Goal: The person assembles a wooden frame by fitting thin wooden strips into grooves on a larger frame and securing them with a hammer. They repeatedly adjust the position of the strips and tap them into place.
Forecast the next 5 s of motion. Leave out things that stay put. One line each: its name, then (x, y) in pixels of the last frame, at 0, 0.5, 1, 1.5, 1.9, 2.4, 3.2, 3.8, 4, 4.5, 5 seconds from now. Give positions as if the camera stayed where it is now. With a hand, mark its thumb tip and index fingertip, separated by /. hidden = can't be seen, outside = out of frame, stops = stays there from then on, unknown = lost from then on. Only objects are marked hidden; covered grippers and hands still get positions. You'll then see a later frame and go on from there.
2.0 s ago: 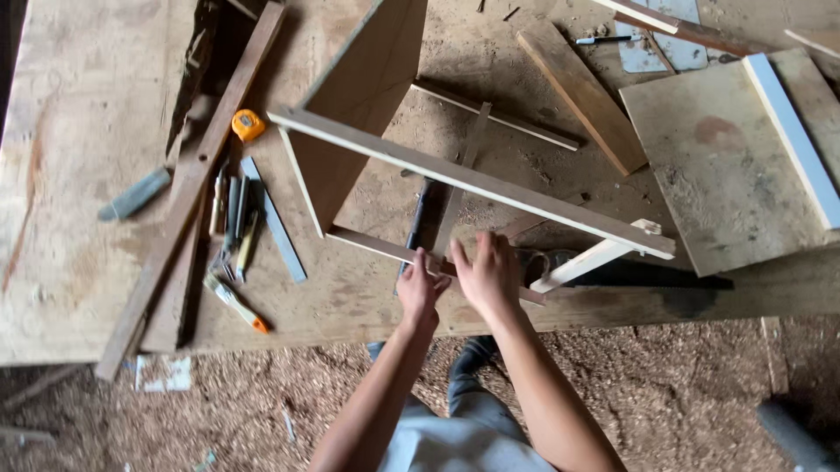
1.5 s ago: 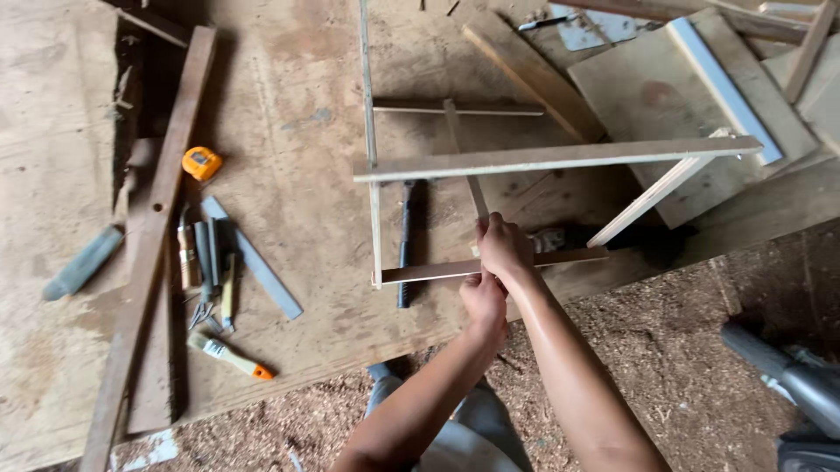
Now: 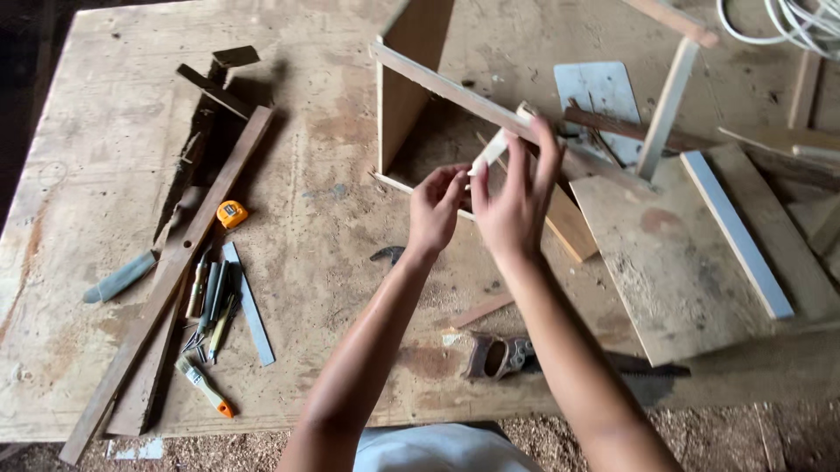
wooden frame with plywood panel: (505, 111) (479, 100) (406, 54) (363, 56) (392, 109) (400, 140) (428, 144) (425, 138) (410, 134) (401, 124) (393, 119)
left hand: (458, 172)/(467, 164) (441, 199)/(447, 198) (436, 214)/(441, 234) (337, 190)/(348, 196) (274, 169)/(288, 175) (284, 184)/(292, 195) (351, 267)/(342, 263) (320, 264)/(312, 268) (327, 268)/(314, 265) (279, 223)/(296, 231) (284, 168)/(295, 179)
right hand: (482, 163)/(507, 137) (452, 159)/(457, 152) (384, 89)/(395, 87) (327, 31)/(330, 33) (389, 85)/(388, 89) (405, 139)/(402, 144) (340, 266)/(348, 256) (373, 269)/(380, 255) (375, 269)/(383, 257) (381, 270)/(398, 275) (388, 281)/(403, 282)

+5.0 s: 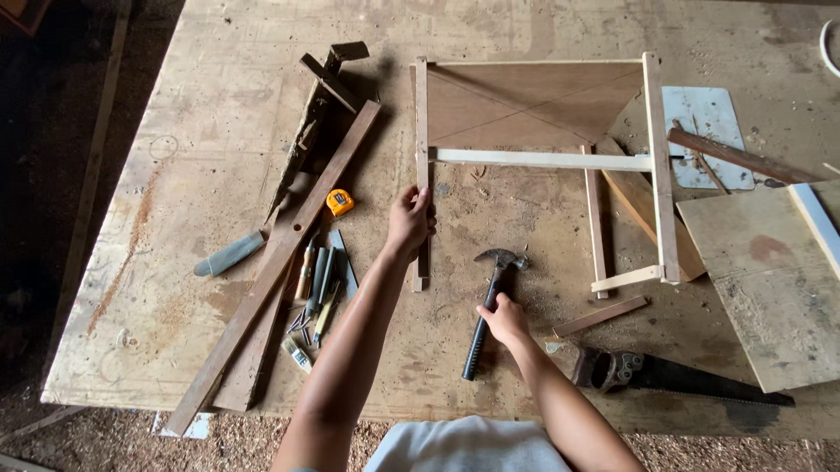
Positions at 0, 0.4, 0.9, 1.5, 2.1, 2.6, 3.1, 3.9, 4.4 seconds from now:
left hand: (427, 185)/(432, 197) (414, 194)/(412, 189) (433, 249)/(430, 238) (507, 273)/(535, 243) (548, 345)/(553, 295) (513, 337)/(533, 315) (527, 380)/(522, 332) (649, 414)/(648, 402) (759, 401)/(752, 393)
right hand: (480, 308)/(493, 310) (489, 297)/(501, 301) (489, 299)/(495, 309) (561, 321)/(536, 276) (616, 369)/(586, 317) (638, 471)/(603, 378) (668, 422)/(574, 353) (683, 451)/(664, 448) (767, 419)/(743, 411)

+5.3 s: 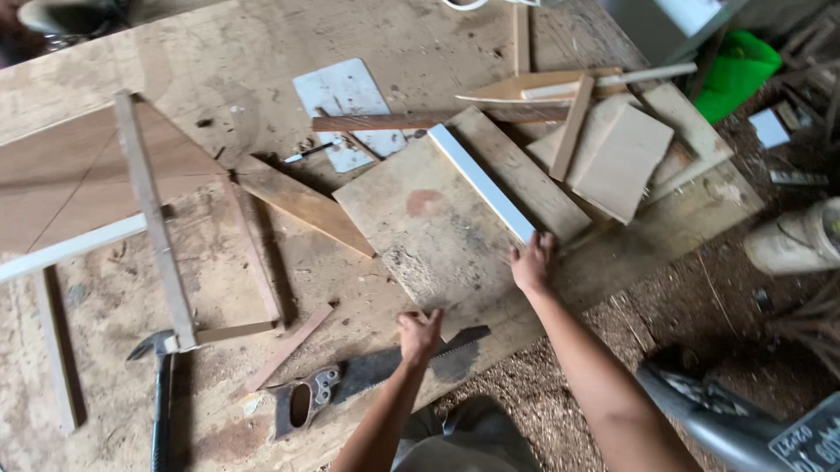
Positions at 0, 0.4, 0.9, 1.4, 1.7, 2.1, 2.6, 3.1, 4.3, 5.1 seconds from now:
square plywood board with red stain: (440, 229) (438, 223) (493, 171) (438, 224) (415, 167) stops
short white-faced wood strip: (482, 184) (490, 174) (558, 107) (490, 161) (500, 145) stops
left hand: (438, 312)/(415, 318) (418, 277)/(412, 293) (471, 118)/(456, 150) (390, 290)/(387, 302) (335, 367)/(358, 329) outside outside outside outside outside
right hand: (513, 249)/(536, 231) (508, 224)/(532, 216) (581, 159)/(581, 161) (519, 202)/(542, 191) (433, 365)/(410, 328) outside outside outside outside outside

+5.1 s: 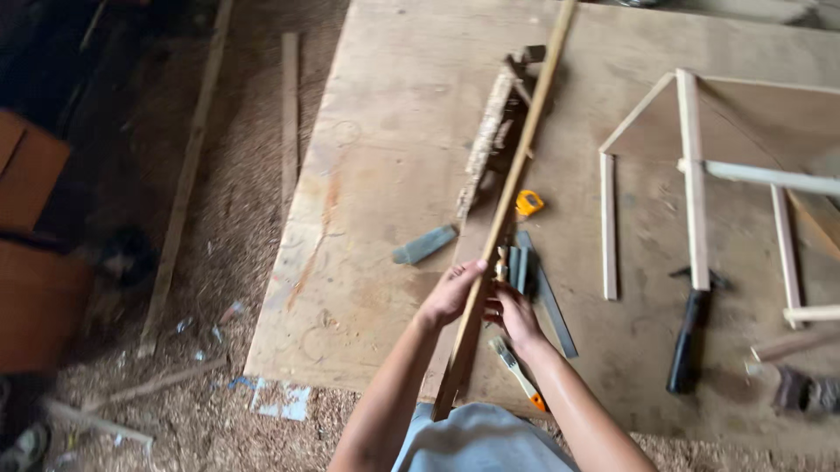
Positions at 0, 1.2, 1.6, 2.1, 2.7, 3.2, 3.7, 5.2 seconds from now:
long brown slat with a hole: (505, 210) (513, 208) (531, 215) (548, 224) (609, 159) (592, 154) (622, 182) (622, 226)
paintbrush with orange-tipped handle: (517, 372) (557, 272) (527, 299) stops
left hand: (483, 262)/(497, 268) (494, 261)/(512, 271) (504, 276)/(543, 286) (511, 279)/(547, 292) (532, 242)/(536, 229) (557, 264)/(562, 258) (584, 287)/(588, 278) (732, 285)/(727, 293)
right hand: (501, 289)/(489, 287) (557, 262)/(560, 261) (559, 263)/(546, 259) (572, 269)/(563, 270) (569, 258)/(574, 246) (563, 279)/(569, 265) (591, 313)/(598, 301) (760, 325)/(794, 298)

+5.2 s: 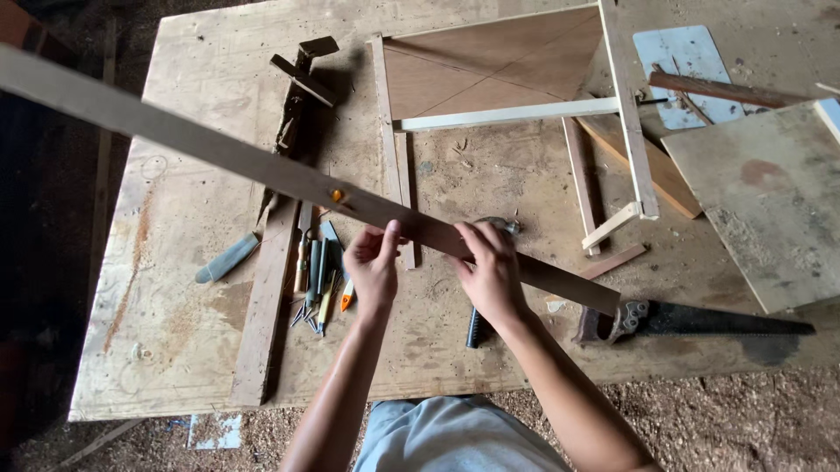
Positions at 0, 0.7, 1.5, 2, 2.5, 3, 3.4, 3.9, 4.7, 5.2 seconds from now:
long brown slat with a hole: (322, 191) (228, 236) (388, 110) (440, 92) (462, 94) (475, 75) (494, 70) (505, 94) (402, 106) (376, 98)
left hand: (391, 226)/(395, 235) (304, 254)/(310, 254) (407, 181)/(404, 175) (414, 172)/(408, 159) (401, 166)/(394, 147) (402, 150)/(407, 138) (437, 151)/(441, 139) (358, 183)/(359, 178) (331, 151)/(322, 144) (355, 161)/(349, 154)
right hand: (447, 256)/(458, 223) (363, 259)/(352, 241) (444, 154)/(440, 160) (488, 155)/(482, 144) (528, 167)/(521, 151) (545, 150)/(560, 134) (485, 163)/(483, 166) (488, 170)/(488, 172) (373, 170)/(373, 175) (365, 180)/(362, 185)

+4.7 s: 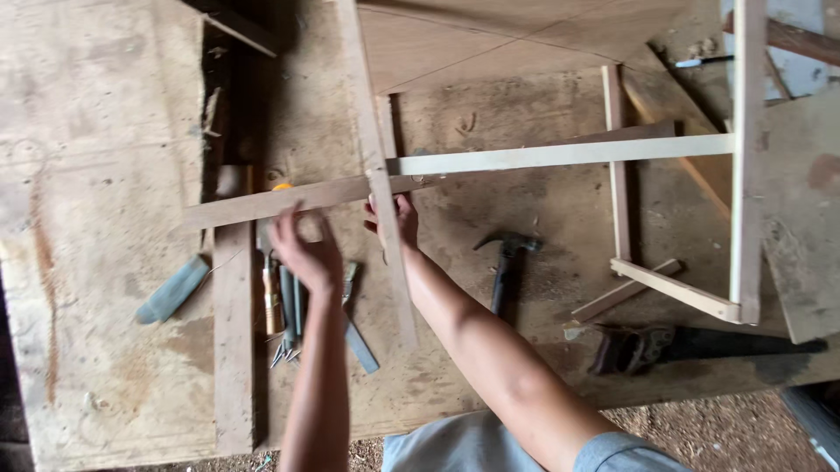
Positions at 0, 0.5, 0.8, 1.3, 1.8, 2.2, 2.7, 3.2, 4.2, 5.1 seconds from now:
long brown slat with a hole: (427, 177) (382, 176) (381, 188) (365, 260) outside outside (270, 387) outside hidden hidden
left hand: (316, 213)/(300, 205) (351, 212)/(340, 198) (387, 203)/(373, 181) (396, 236)/(380, 200) (374, 346)/(353, 325) (272, 408)/(246, 396) (277, 293)/(245, 287) (400, 418)/(427, 404) outside outside
right hand: (374, 198)/(376, 204) (364, 206)/(361, 209) (477, 229)/(472, 228) (457, 280)/(454, 285) (440, 334)/(438, 330) (362, 363)/(361, 359) (421, 391)/(417, 387) outside outside outside

